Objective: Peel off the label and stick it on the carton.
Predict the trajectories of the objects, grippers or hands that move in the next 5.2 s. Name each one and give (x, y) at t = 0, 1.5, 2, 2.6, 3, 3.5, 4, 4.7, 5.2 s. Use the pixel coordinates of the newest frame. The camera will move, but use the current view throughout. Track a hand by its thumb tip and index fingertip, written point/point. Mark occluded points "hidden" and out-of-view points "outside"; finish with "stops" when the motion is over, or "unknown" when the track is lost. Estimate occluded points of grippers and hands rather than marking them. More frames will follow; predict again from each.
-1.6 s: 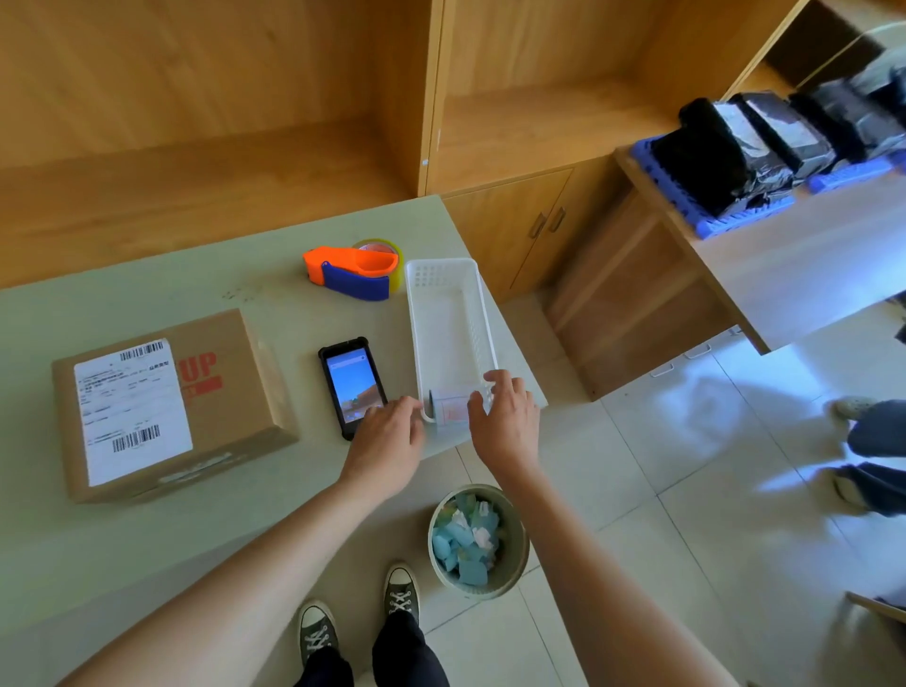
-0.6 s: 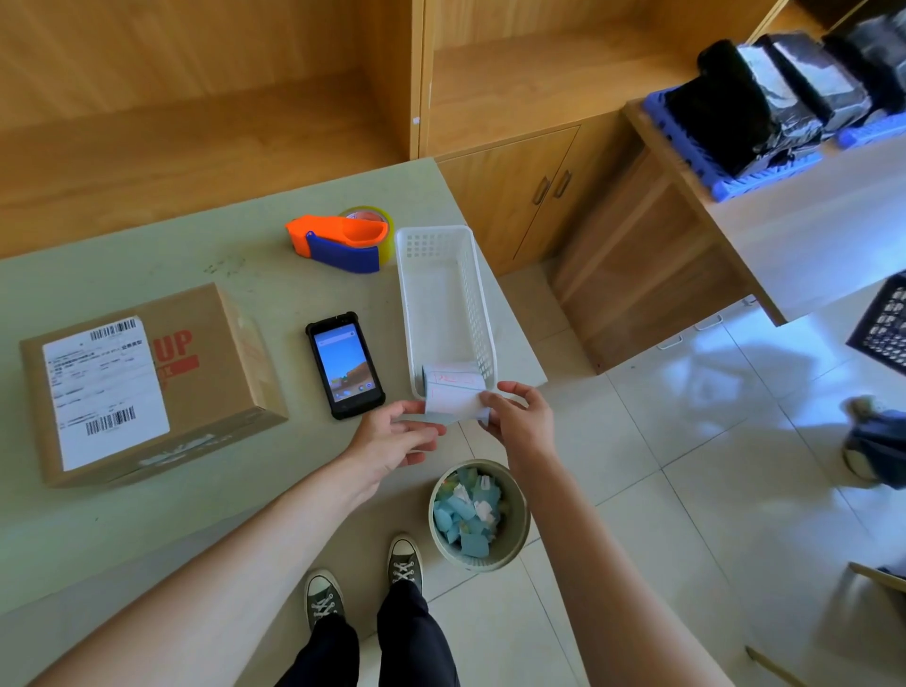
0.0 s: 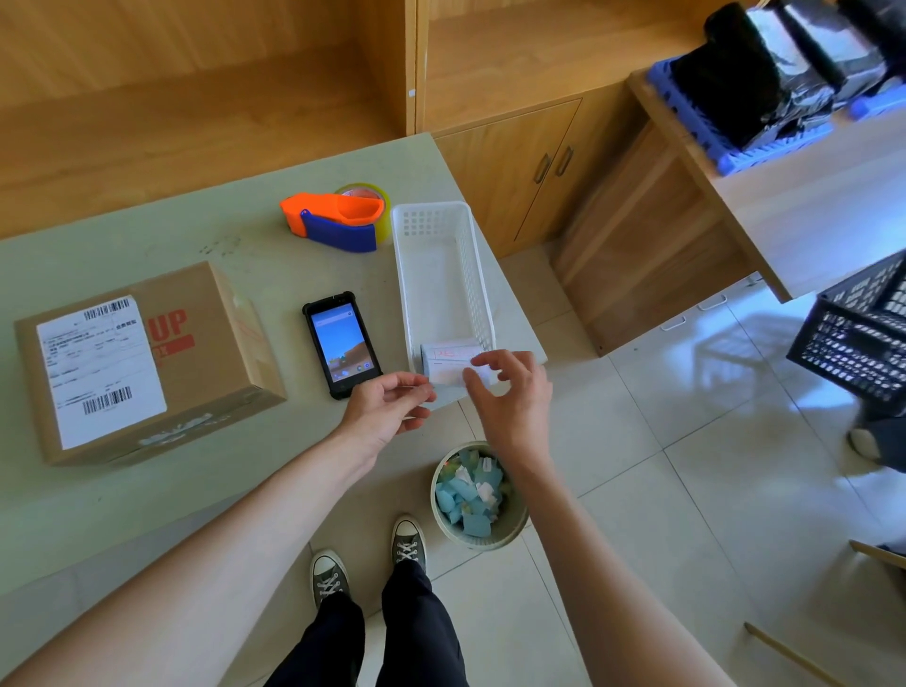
white label with red print: (456, 373) (473, 367) (536, 362) (445, 352) (428, 341) (360, 315) (212, 274) (131, 255) (169, 281)
label roll with blue backing: (452, 364) (447, 362) (452, 359) (433, 356) stops
left hand: (429, 388)/(429, 384) (417, 379)/(419, 378) (415, 394)/(418, 391) (435, 346)/(440, 355) (403, 340)/(401, 338) (330, 319)/(330, 314) (177, 286)/(168, 282) (93, 272)/(81, 266) (135, 286)/(108, 282)
right hand: (462, 371)/(468, 365) (500, 367)/(490, 368) (548, 367)/(542, 366) (454, 355)/(446, 360) (444, 346)/(446, 345) (396, 301)/(389, 304) (249, 251)/(248, 252) (172, 230)/(173, 236) (200, 258)/(201, 263)

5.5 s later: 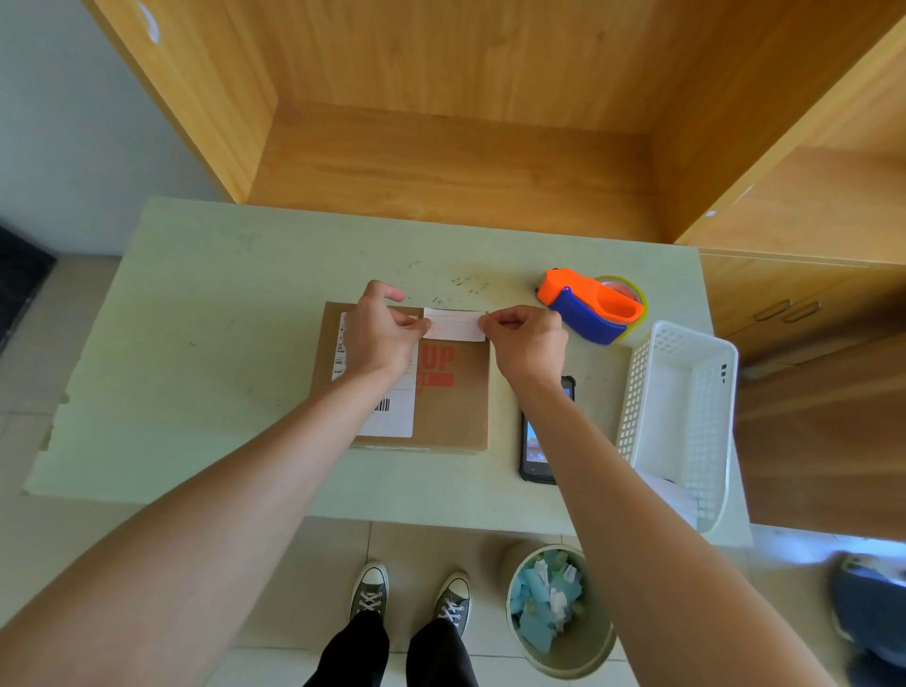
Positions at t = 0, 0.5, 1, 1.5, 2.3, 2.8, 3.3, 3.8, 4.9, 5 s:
left hand: (430, 318)/(403, 297) (429, 319)/(404, 298) (429, 320)/(404, 299) (429, 320)/(404, 297) (432, 356)/(422, 319) (438, 362)/(425, 320) (429, 355)/(412, 318) (437, 362)/(422, 312) (308, 331)/(324, 344) (313, 336)/(343, 363)
right hand: (487, 316)/(486, 321) (485, 316)/(484, 320) (488, 317)/(483, 320) (487, 320)/(484, 319) (473, 339)/(478, 316) (461, 351)/(481, 313) (456, 352)/(480, 313) (460, 353)/(481, 312) (501, 342)/(489, 361) (493, 344)/(478, 362)

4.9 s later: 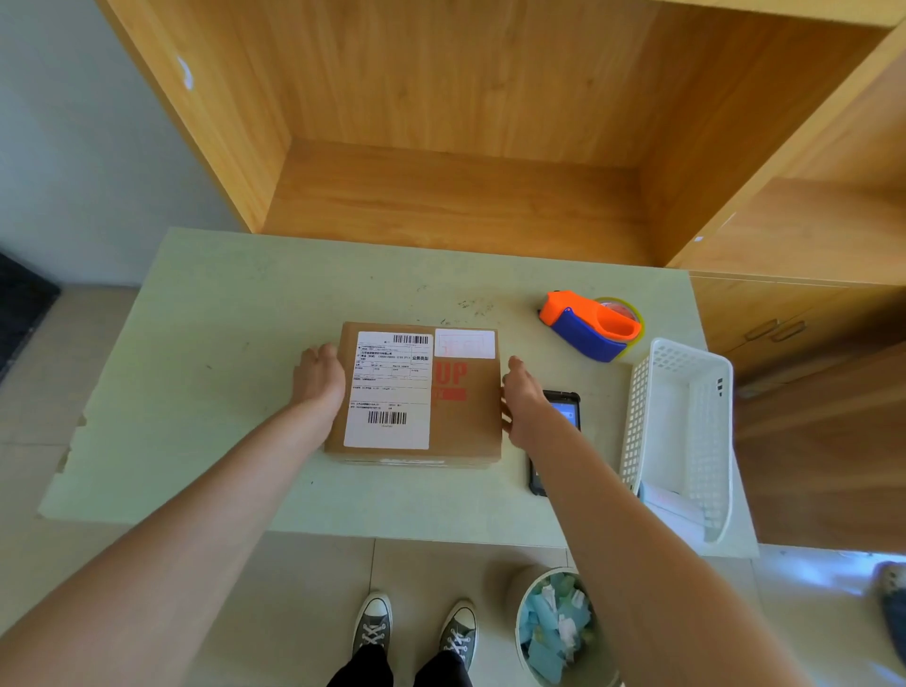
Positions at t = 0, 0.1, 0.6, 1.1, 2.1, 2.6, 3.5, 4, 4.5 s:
brown cardboard carton: (418, 394) (417, 395) (409, 404) (404, 436) (409, 447) stops
white label with red print: (464, 343) (464, 344) (461, 354) (458, 470) (453, 503) stops
left hand: (326, 350)/(340, 363) (331, 356)/(359, 381) (314, 340)/(356, 372) (306, 399)/(320, 416) (352, 422)/(348, 378) (556, 458)/(551, 400) (619, 539)/(609, 518) (646, 543)/(643, 533) (649, 546)/(662, 537)
right hand: (510, 359)/(497, 378) (502, 361)/(487, 380) (502, 371)/(473, 384) (504, 404)/(490, 403) (513, 431)/(520, 402) (633, 462)/(662, 421) (675, 560)/(676, 527) (672, 557)/(674, 535) (670, 541)/(671, 539)

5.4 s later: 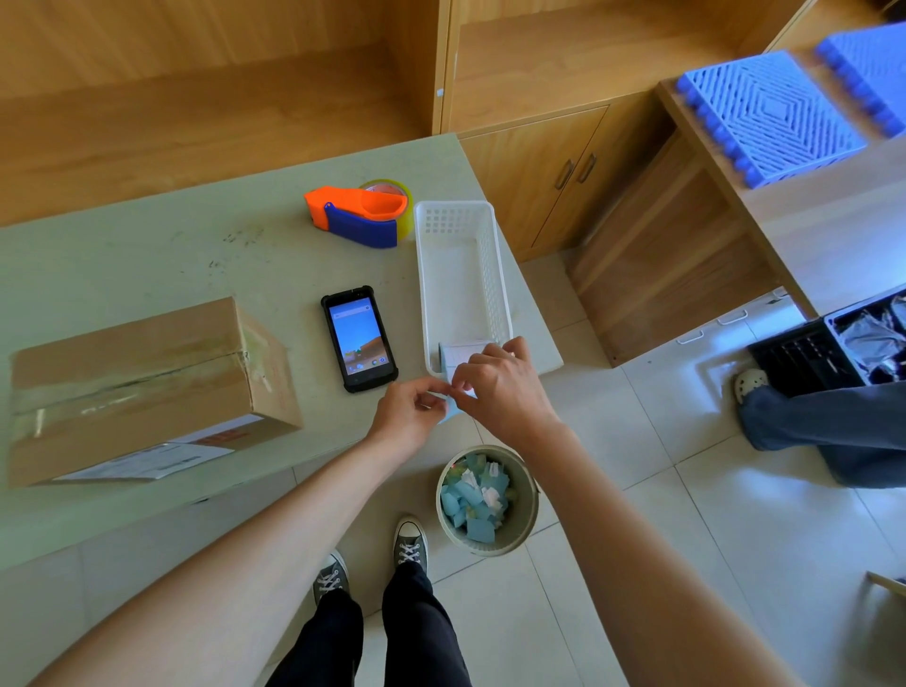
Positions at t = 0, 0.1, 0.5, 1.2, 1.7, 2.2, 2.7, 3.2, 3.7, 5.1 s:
white label with red print: (462, 367) (461, 366) (473, 360) (541, 362) (512, 366) (494, 359) (488, 352) (441, 328) (310, 284) (183, 330)
left hand: (441, 404)/(455, 394) (441, 403)/(454, 392) (444, 401)/(452, 389) (438, 407)/(442, 393) (468, 381)/(469, 381) (477, 358)/(472, 357) (460, 347)/(461, 344) (405, 330)/(403, 321) (271, 290)/(266, 292) (147, 329)/(111, 318)
right hand: (451, 377)/(455, 381) (457, 378)/(456, 383) (478, 374)/(475, 381) (569, 372)/(560, 372) (534, 371)/(525, 372) (492, 371)/(486, 376) (511, 344)/(514, 351) (477, 318)/(472, 319) (351, 268)/(351, 272) (224, 307)/(226, 311)

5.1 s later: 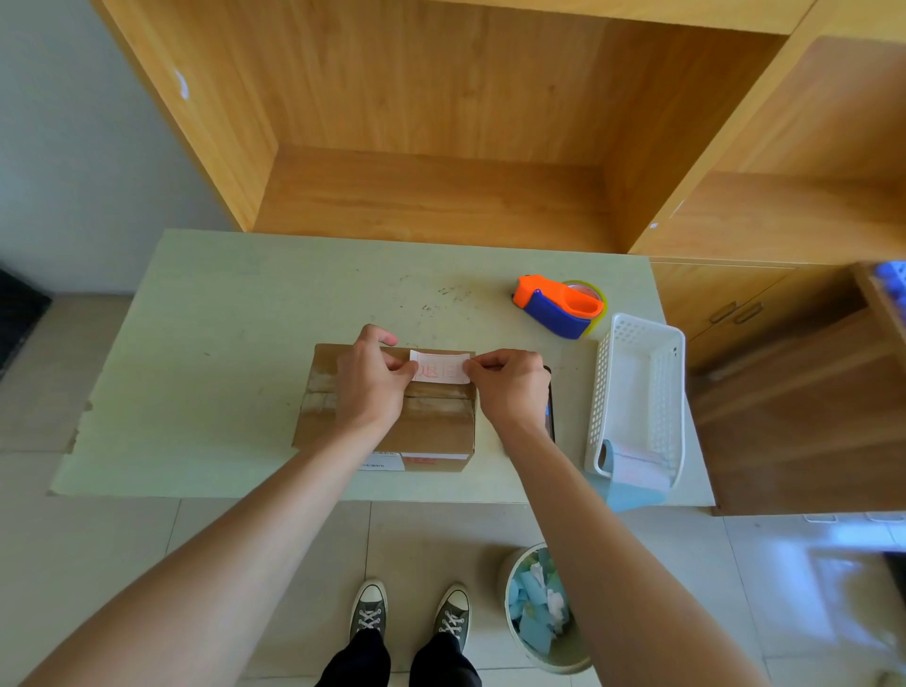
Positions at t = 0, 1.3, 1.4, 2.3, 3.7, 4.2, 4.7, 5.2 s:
left hand: (415, 359)/(397, 342) (410, 360)/(398, 349) (407, 364)/(407, 352) (425, 405)/(415, 354) (421, 392)/(405, 353) (361, 406)/(344, 359) (284, 388)/(322, 385) (283, 406)/(338, 410)
right hand: (473, 360)/(471, 363) (471, 357)/(491, 353) (469, 358)/(487, 350) (445, 398)/(452, 355) (447, 398)/(468, 353) (450, 402)/(468, 356) (476, 395)/(472, 383) (492, 412)/(445, 407)

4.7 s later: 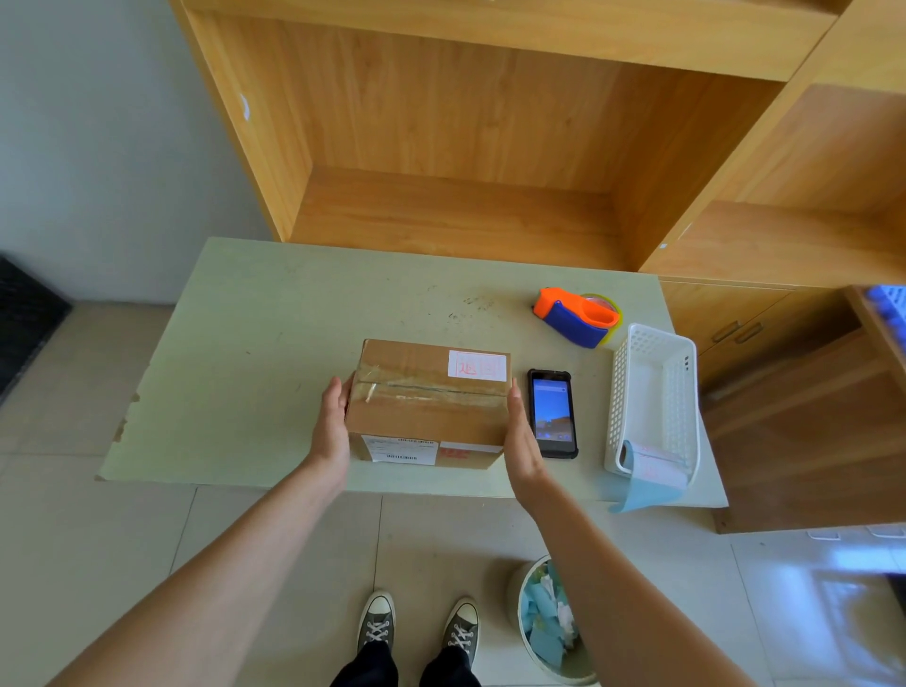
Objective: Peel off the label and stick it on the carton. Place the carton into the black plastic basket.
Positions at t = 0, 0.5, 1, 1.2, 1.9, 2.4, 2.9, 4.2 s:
brown cardboard carton: (429, 402) (430, 400) (431, 391) (431, 394) (425, 390) (424, 388) (425, 388) (346, 347)
white label with red print: (471, 446) (472, 443) (479, 384) (476, 358) (466, 346) (466, 346) (465, 346) (383, 272)
white label with red print: (477, 365) (477, 362) (473, 328) (471, 330) hidden hidden hidden hidden
left hand: (337, 377)/(369, 377) (332, 396)/(379, 403) (323, 380)/(370, 383) (329, 374)/(373, 378) (336, 382)/(368, 383) (357, 387)/(378, 389) (357, 388)/(368, 393) (225, 354)/(267, 350)
right hand: (512, 388)/(504, 381) (524, 407)/(479, 402) (522, 392)/(497, 391) (522, 390)/(491, 389) (517, 392)/(492, 387) (489, 387)/(484, 385) (488, 390)/(483, 387) (432, 310)/(393, 317)

